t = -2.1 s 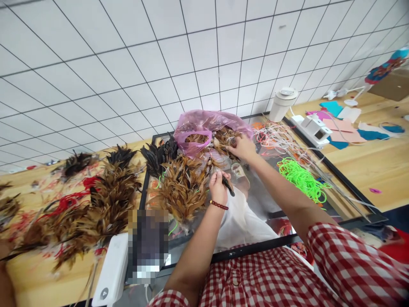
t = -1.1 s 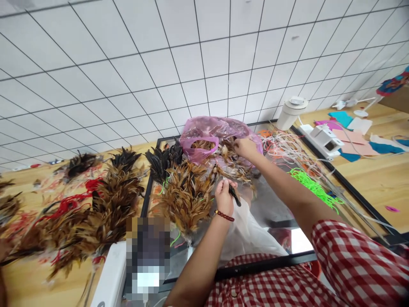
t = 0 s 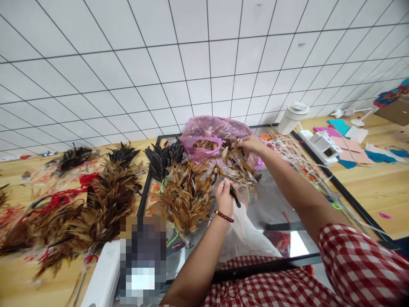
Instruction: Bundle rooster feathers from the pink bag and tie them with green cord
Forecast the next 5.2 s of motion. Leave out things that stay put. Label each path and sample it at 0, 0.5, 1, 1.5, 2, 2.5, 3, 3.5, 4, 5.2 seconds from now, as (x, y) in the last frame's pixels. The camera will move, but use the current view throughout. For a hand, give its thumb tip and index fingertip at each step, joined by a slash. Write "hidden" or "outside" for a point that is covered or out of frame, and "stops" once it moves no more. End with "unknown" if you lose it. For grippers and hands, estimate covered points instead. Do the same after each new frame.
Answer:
small bunch of brown rooster feathers: (234, 194) (234, 193) (233, 193) (234, 193) (235, 192) (237, 210) (246, 195) (247, 201) (246, 212) (247, 206)
left hand: (229, 178)/(231, 183) (230, 178)/(231, 183) (229, 178)/(231, 184) (230, 174)/(231, 182) (232, 174)/(234, 183) (236, 188)/(237, 197) (246, 181)/(244, 182) (248, 185)/(248, 187) (251, 193)/(251, 201) (254, 192)/(252, 197)
right hand: (237, 144)/(238, 148) (234, 145)/(236, 148) (230, 144)/(231, 146) (253, 175)/(252, 168) (253, 181)/(249, 179) (247, 186)/(249, 184) (251, 191)/(250, 189) (250, 195)/(252, 192) (256, 206)/(246, 197) (251, 194)/(250, 189)

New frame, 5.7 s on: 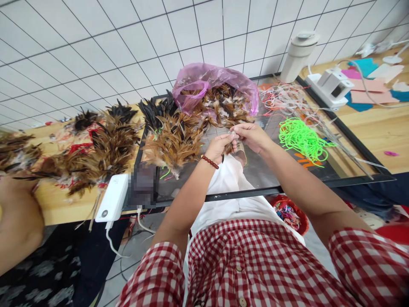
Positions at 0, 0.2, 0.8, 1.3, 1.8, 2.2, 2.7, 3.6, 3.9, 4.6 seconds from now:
small bunch of brown rooster feathers: (230, 146) (230, 145) (233, 142) (215, 141) (223, 138) (225, 141) (231, 140) (223, 142) (232, 143) (234, 143)
left hand: (239, 132)/(238, 138) (237, 131)/(236, 137) (238, 131)/(235, 139) (213, 125)/(213, 128) (225, 125)/(223, 127) (228, 125)/(226, 131) (237, 131)/(235, 135) (223, 125)/(222, 130) (233, 131)/(232, 133) (240, 133)/(237, 137)
right hand: (232, 129)/(231, 130) (233, 127)/(230, 128) (231, 129)/(235, 133) (230, 120)/(230, 121) (226, 134)/(231, 136) (225, 135)/(232, 137) (231, 128)/(235, 130) (248, 123)/(241, 124) (240, 133)/(236, 137) (237, 131)/(235, 130)

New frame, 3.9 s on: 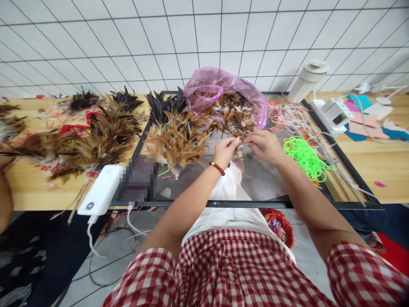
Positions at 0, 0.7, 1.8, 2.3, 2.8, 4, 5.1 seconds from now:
small bunch of brown rooster feathers: (238, 150) (240, 150) (225, 144) (228, 144) (230, 146) (234, 148) (237, 148)
left hand: (241, 138)/(240, 140) (248, 141)/(244, 145) (224, 127)/(224, 133) (227, 128)/(227, 133) (233, 129)/(230, 133) (239, 136)/(237, 140) (242, 137)/(238, 140)
right hand: (247, 142)/(242, 145) (246, 139)/(243, 138) (249, 136)/(244, 136) (240, 134)/(240, 138) (235, 141)/(236, 143) (237, 141)/(237, 140) (239, 139)/(240, 138)

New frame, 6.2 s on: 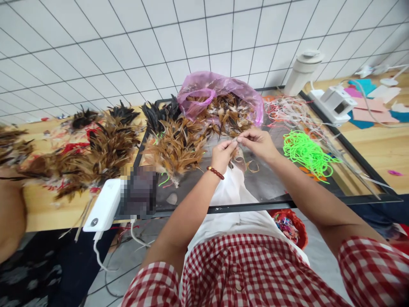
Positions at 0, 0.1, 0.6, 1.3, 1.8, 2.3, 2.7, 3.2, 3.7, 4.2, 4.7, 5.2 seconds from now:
small bunch of brown rooster feathers: (235, 152) (236, 152) (239, 155) (230, 152) (238, 154) (237, 153) (239, 154) (239, 155) (222, 151) stops
left hand: (241, 139)/(237, 144) (241, 139)/(237, 144) (248, 142)/(244, 148) (236, 136)/(234, 143) (244, 143)/(241, 150) (244, 143)/(240, 149) (246, 145)/(242, 151) (243, 142)/(241, 146) (221, 130)/(221, 138) (227, 133)/(225, 141) (223, 134)/(223, 141) (222, 134)/(223, 141)
right hand: (235, 139)/(238, 141) (235, 140)/(238, 142) (238, 140)/(240, 143) (251, 157)/(250, 159) (243, 144)/(238, 139) (241, 141)/(238, 130) (239, 143)/(235, 143) (238, 139)/(236, 140) (236, 142)/(235, 142) (248, 139)/(245, 138) (249, 143)/(245, 138) (231, 139)/(232, 142)

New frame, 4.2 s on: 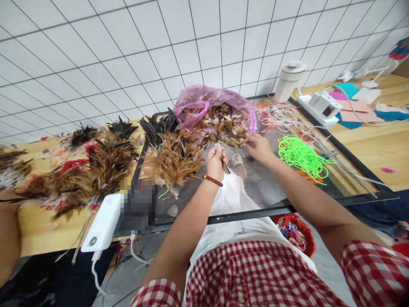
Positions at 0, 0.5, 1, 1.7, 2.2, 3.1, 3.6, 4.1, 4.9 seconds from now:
small bunch of brown rooster feathers: (224, 162) (223, 162) (222, 160) (227, 162) (233, 161) (223, 155) (235, 158) (233, 163) (229, 161)
left hand: (223, 142)/(222, 151) (219, 143)/(219, 150) (219, 144)/(220, 150) (225, 145)/(225, 149) (235, 148)/(233, 156) (228, 143)/(226, 148) (238, 150)/(238, 156) (239, 149)/(237, 157) (222, 145)/(224, 153)
right hand: (244, 146)/(241, 145) (246, 150)/(241, 145) (228, 147)/(229, 150) (226, 154)/(229, 155) (230, 147)/(231, 149) (262, 122)/(263, 126) (232, 147)/(231, 149) (231, 150)/(231, 152) (240, 157)/(238, 160)

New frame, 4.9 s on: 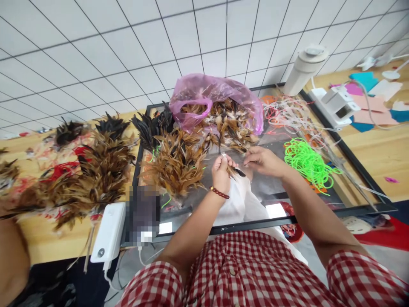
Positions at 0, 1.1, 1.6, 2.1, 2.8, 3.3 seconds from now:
left hand: (227, 152)/(229, 160) (228, 151)/(228, 160) (231, 153)/(231, 157) (233, 154)/(232, 157) (242, 161)/(243, 170) (223, 152)/(225, 163)
right hand: (245, 164)/(243, 166) (249, 176)/(246, 176) (235, 155)/(238, 156) (234, 163)/(231, 162) (238, 158)/(239, 161) (238, 150)/(240, 152)

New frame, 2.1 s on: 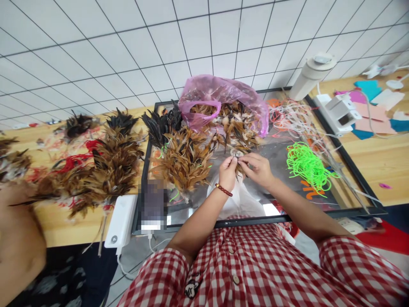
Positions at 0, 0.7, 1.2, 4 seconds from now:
left hand: (239, 156)/(238, 157) (249, 162)/(248, 171) (231, 153)/(232, 163) (231, 154)/(232, 161)
right hand: (240, 164)/(237, 163) (245, 160)/(245, 162) (244, 152)/(245, 153) unknown

